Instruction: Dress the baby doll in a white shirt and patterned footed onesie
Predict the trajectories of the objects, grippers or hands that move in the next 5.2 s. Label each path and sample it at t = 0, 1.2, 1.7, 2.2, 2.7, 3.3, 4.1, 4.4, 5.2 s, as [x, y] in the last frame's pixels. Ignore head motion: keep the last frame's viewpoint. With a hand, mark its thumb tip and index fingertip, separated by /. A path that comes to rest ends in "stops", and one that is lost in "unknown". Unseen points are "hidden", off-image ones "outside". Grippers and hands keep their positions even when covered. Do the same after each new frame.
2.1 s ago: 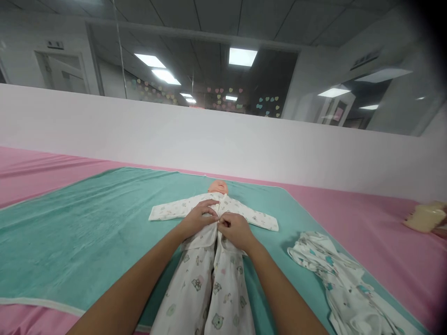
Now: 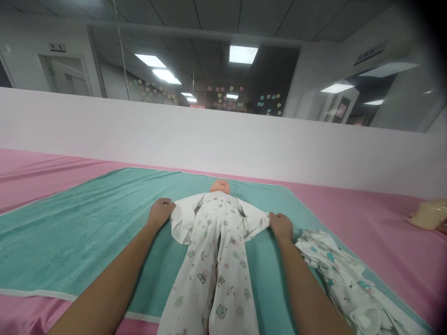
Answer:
baby doll with white cloth body: [219, 205] [212, 198] [218, 195] [227, 205] [222, 201] [224, 206] [223, 202] [223, 200] [216, 201]
white baby shirt with pale animal print: [186, 219] [180, 223] [181, 222] [189, 217] [180, 223] [189, 220] [260, 223] [260, 223] [256, 222]
left hand: [173, 205]/[172, 206] [177, 213]/[175, 207] [177, 215]/[174, 207] [165, 210]/[168, 207] [168, 201]/[171, 203] [177, 206]/[178, 204] [245, 216]/[244, 211] [247, 214]/[248, 208] [247, 215]/[241, 206]
right hand: [274, 215]/[272, 222] [193, 211]/[192, 207] [190, 206]/[191, 204] [203, 196]/[208, 193] [182, 215]/[188, 208] [252, 213]/[250, 206] [281, 212]/[279, 219] [286, 208]/[279, 212] unknown

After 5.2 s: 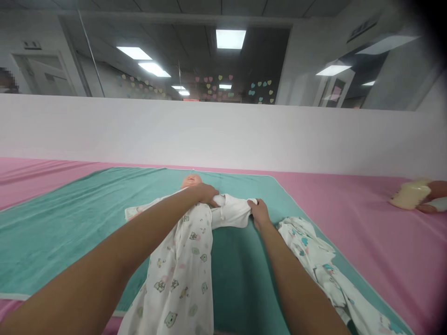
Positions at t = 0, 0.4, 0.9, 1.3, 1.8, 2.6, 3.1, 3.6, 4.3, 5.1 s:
baby doll with white cloth body: [190, 195] [177, 197] [175, 197] [181, 198] [151, 212] stops
white baby shirt with pale animal print: [230, 213] [228, 212] [226, 214] [225, 219] [211, 227] stops
white baby pants with pale animal print: [178, 274] [178, 274] [178, 274] [178, 274] [177, 266] [178, 292] [172, 312] [169, 327] [182, 293] [191, 270]
left hand: [220, 207]/[217, 199] [210, 201]/[205, 195] [210, 201]/[205, 196] [220, 211]/[216, 205] [171, 214]/[168, 201] [140, 260]/[152, 241] [128, 296]/[135, 279] [128, 297]/[131, 289] outside/[153, 281] [159, 289]/[175, 275]

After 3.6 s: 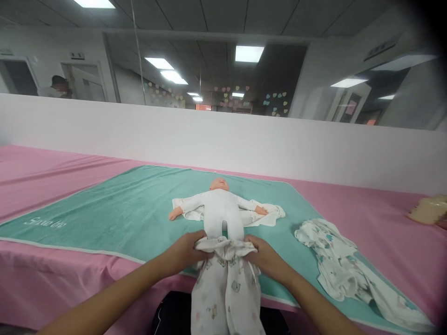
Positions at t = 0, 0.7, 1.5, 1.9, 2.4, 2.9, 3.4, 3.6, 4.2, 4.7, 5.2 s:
baby doll with white cloth body: [221, 204] [221, 204] [221, 204] [221, 204] [221, 204] [221, 204] [217, 195] [220, 192] [212, 175] [150, 175] [149, 186]
white baby pants with pale animal print: [226, 288] [228, 268] [229, 254] [215, 324] [228, 240] [222, 186] [196, 230] [195, 233] [194, 240] stops
left hand: [211, 255]/[209, 252] [210, 287]/[221, 248] [219, 258]/[229, 250] outside/[218, 318] [217, 189]/[209, 187] [229, 122]/[240, 141] [199, 201]/[197, 198] unknown
right hand: [243, 254]/[246, 255] [244, 276]/[247, 246] [244, 263]/[235, 261] outside [257, 193]/[264, 194] [228, 110]/[230, 112] [226, 183]/[228, 189] [233, 186]/[231, 190] [222, 172]/[217, 175] [169, 172]/[165, 174] [162, 182]/[164, 182]

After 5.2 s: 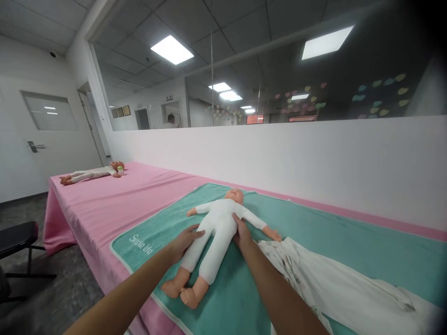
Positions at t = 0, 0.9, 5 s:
white baby shirt with pale animal print: [339, 287] [367, 302] hidden
right hand: [235, 215]/[235, 212] outside [375, 317]/[356, 308]

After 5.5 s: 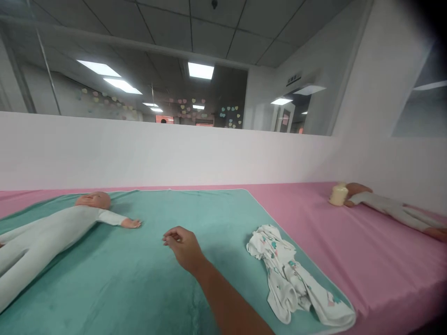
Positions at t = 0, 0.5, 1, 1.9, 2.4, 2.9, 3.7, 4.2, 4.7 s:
white baby shirt with teal print: [279, 274] [274, 274] [259, 266] [161, 214] [92, 234] [172, 271] [178, 263] [157, 230] [152, 242]
right hand: [170, 239]/[166, 239] [290, 305]/[289, 289] [260, 267]/[267, 273] [207, 178]/[207, 178] [153, 190]/[161, 186] [209, 188]/[209, 190] [220, 231]/[226, 227] [197, 189]/[207, 196] [199, 205]/[198, 212]

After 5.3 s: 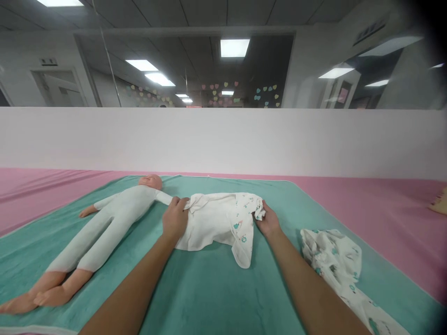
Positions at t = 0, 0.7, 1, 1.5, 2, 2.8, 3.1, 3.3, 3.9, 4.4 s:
white baby shirt with teal print: [218, 221] [212, 223] [211, 221] [210, 221] [210, 220] [220, 227] [224, 228] stops
left hand: [186, 208]/[190, 201] [232, 257]/[236, 244] [229, 243]/[227, 244] [232, 242]/[232, 243] [231, 239]/[228, 242] [186, 209]/[187, 204] unknown
right hand: [261, 201]/[259, 201] [262, 204]/[252, 206] [241, 221]/[244, 211] [244, 226]/[241, 209] [249, 226]/[244, 207] [263, 220]/[259, 206] [272, 216]/[268, 211] [271, 217]/[268, 214] [264, 220]/[262, 208] [263, 211]/[261, 210]

